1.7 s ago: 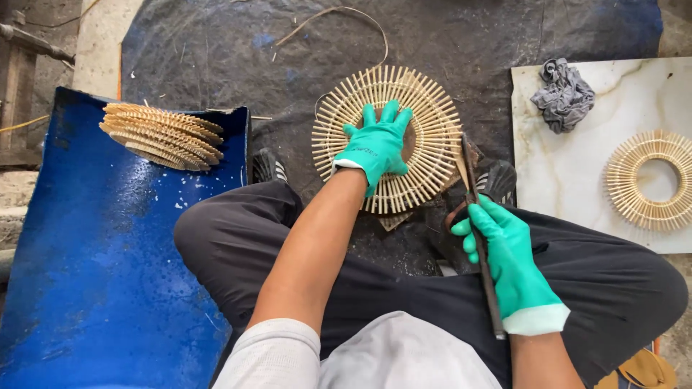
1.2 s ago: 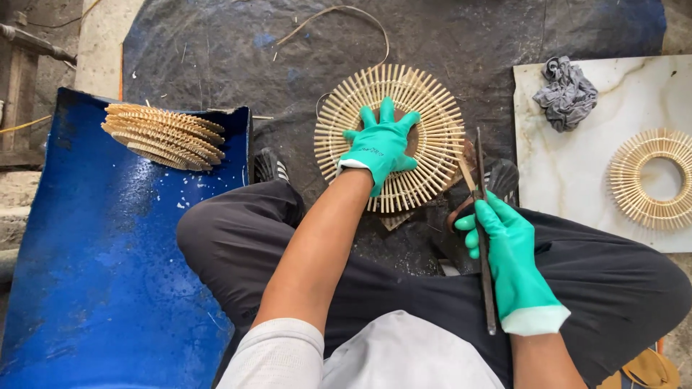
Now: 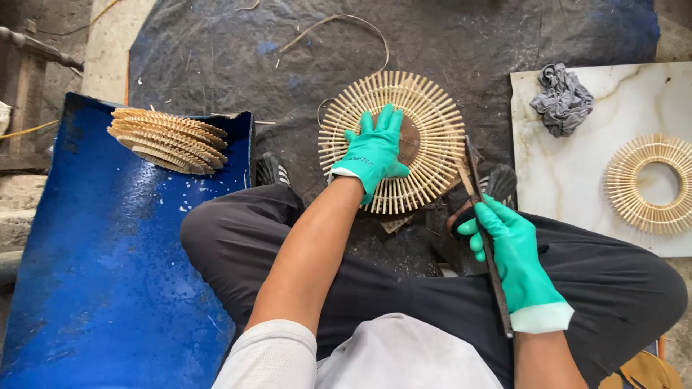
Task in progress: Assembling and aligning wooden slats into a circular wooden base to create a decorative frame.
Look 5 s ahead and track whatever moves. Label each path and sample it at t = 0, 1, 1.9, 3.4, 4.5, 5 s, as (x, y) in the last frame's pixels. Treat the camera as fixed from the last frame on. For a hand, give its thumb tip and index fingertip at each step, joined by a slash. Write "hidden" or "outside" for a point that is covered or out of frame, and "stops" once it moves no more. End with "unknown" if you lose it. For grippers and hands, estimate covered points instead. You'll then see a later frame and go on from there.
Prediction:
left hand: (402, 179)/(400, 112) (399, 176)/(398, 119) (394, 177)/(394, 122) (398, 180)/(387, 126) (402, 174)/(388, 124) (401, 172)/(379, 125)
right hand: (477, 207)/(475, 195) (486, 206)/(482, 196) (487, 209)/(480, 200) (487, 212)/(476, 210) (480, 215)/(474, 206) (478, 214)/(469, 208)

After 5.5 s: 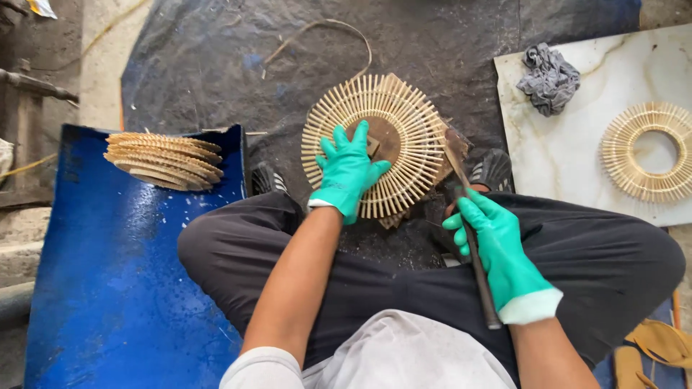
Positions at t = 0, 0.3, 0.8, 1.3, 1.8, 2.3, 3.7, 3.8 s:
bamboo slat ring with even spokes: (373, 146) (372, 145) (373, 141) (375, 141) (378, 142) (381, 146) (385, 138) (386, 139)
long dark metal file: (472, 234) (473, 233) (474, 227) (472, 228) (474, 224) (478, 224) (443, 102) (461, 89)
left hand: (388, 168)/(361, 122) (382, 171)/(350, 124) (381, 167)/(353, 124) (376, 170)/(360, 122) (372, 169)/(356, 130) (364, 167)/(366, 129) (333, 161)/(330, 149) (330, 164)/(330, 155)
right hand: (468, 201)/(461, 193) (463, 200)/(455, 194) (460, 198)/(452, 203) (466, 197)/(458, 196) (464, 196)/(459, 186) (468, 197)/(464, 186) (416, 116)/(425, 97) (418, 109)/(426, 85)

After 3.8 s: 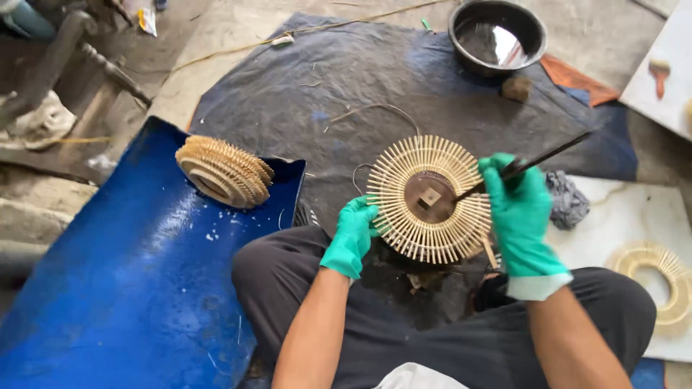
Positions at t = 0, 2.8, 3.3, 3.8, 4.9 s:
bamboo slat ring with even spokes: (429, 199) hidden hidden hidden outside
long dark metal file: (521, 166) hidden hidden hidden (677, 226)
bamboo slat ring with uneven spokes: hidden (232, 182) (207, 218) (269, 169) (528, 147)
left hand: (375, 206)/(376, 199) (251, 186)/(227, 186) (213, 225)/(202, 227) (231, 221)/(226, 210) (485, 173)/(479, 159)

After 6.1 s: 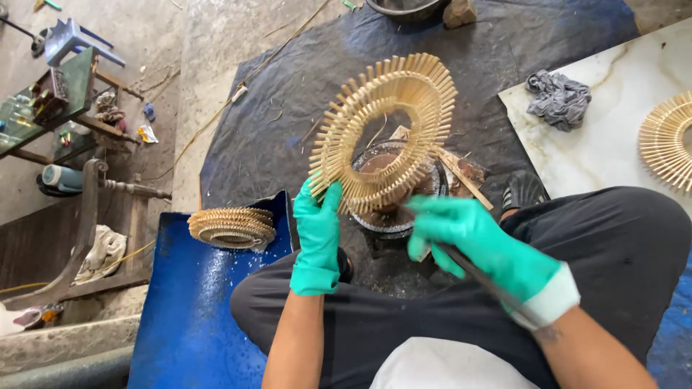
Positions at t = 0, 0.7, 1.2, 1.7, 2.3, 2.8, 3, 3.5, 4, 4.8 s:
long dark metal file: (476, 272) (464, 262) (477, 275) (458, 254) (455, 246) (456, 256) (457, 266) (468, 272) (457, 258) (478, 277)
bamboo slat ring with uneven spokes: (382, 134) (370, 139) (375, 144) (374, 143) (380, 138) (380, 151) (374, 140) (378, 138) (395, 158) (376, 145)

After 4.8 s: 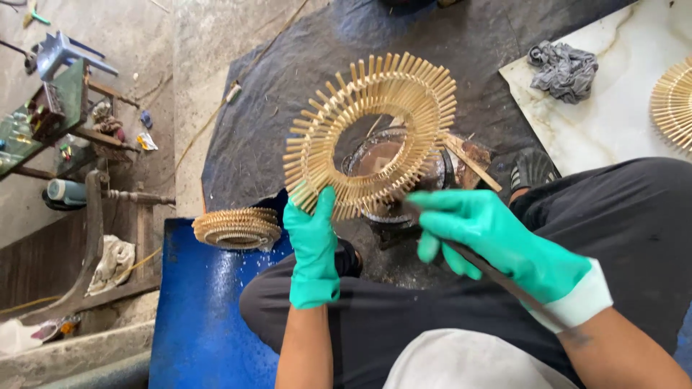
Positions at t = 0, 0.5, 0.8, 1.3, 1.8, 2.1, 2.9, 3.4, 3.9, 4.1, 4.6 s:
long dark metal file: (481, 265) (461, 244) (461, 248) (457, 252) (459, 253) (463, 250) (469, 255) (466, 251) (461, 235) (460, 233) (466, 254)
bamboo slat ring with uneven spokes: (370, 136) (378, 136) (389, 129) (371, 129) (373, 131) (383, 140) (377, 129) (373, 132) (389, 130) (388, 125) (382, 128)
right hand: (424, 215)/(406, 199) (425, 207)/(408, 193) (422, 216)/(403, 205) (417, 215)/(401, 202) (420, 217)/(405, 202) (426, 208)/(403, 196) (424, 216)/(408, 201) (423, 217)/(408, 203) (429, 199)/(407, 194) (431, 197)/(411, 203) (419, 213)/(404, 199)

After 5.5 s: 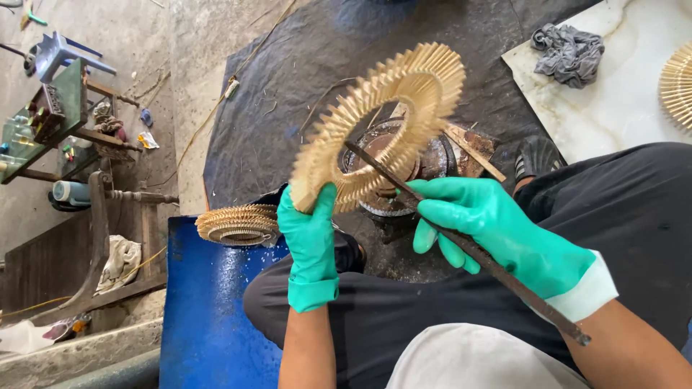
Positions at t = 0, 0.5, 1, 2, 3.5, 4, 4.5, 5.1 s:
long dark metal file: (466, 242) (469, 251) (462, 242) (479, 255) (482, 252) (474, 258) (457, 244) (454, 235)
bamboo slat ring with uneven spokes: (377, 129) (374, 113) (367, 131) (370, 131) (368, 122) (365, 125) (366, 129) (367, 123)
right hand: (429, 203)/(405, 191) (427, 214)/(407, 198) (426, 205)/(406, 190) (428, 216)/(409, 202) (426, 210)/(409, 196) (419, 217)/(403, 202) (424, 205)/(405, 191) (420, 214)/(402, 200)

